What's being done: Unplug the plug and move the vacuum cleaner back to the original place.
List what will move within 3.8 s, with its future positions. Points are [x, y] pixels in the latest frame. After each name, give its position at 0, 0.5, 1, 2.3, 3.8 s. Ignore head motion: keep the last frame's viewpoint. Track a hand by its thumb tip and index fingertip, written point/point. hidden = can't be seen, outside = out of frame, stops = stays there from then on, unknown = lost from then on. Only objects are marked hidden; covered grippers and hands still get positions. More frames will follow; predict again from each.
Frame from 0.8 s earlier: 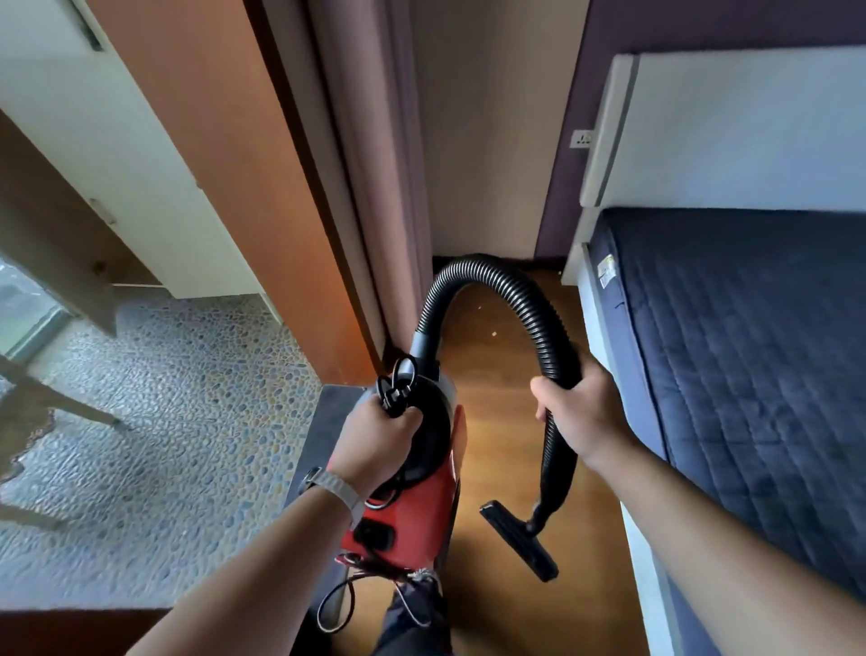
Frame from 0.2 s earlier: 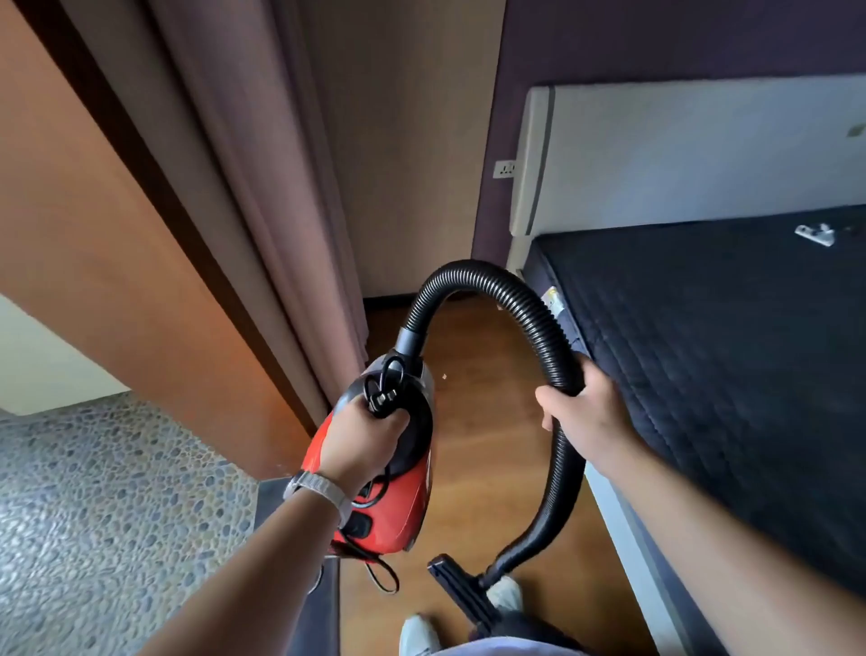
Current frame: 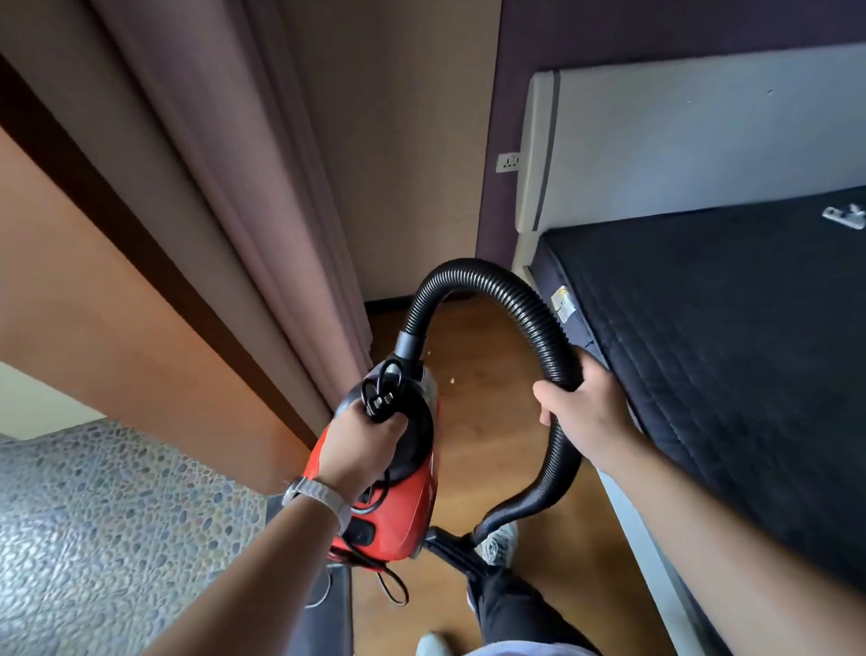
red and black vacuum cleaner with hose: [388, 467] [445, 325] [477, 260] [482, 239] [478, 312]
left hand: [396, 415]/[387, 425] [433, 298]/[428, 303] [464, 241]/[460, 242] [474, 244]/[468, 252] [477, 308]/[477, 308]
right hand: [539, 393]/[547, 383] [533, 255]/[538, 248] [546, 204]/[550, 193] [525, 209]/[526, 204] [491, 282]/[494, 279]

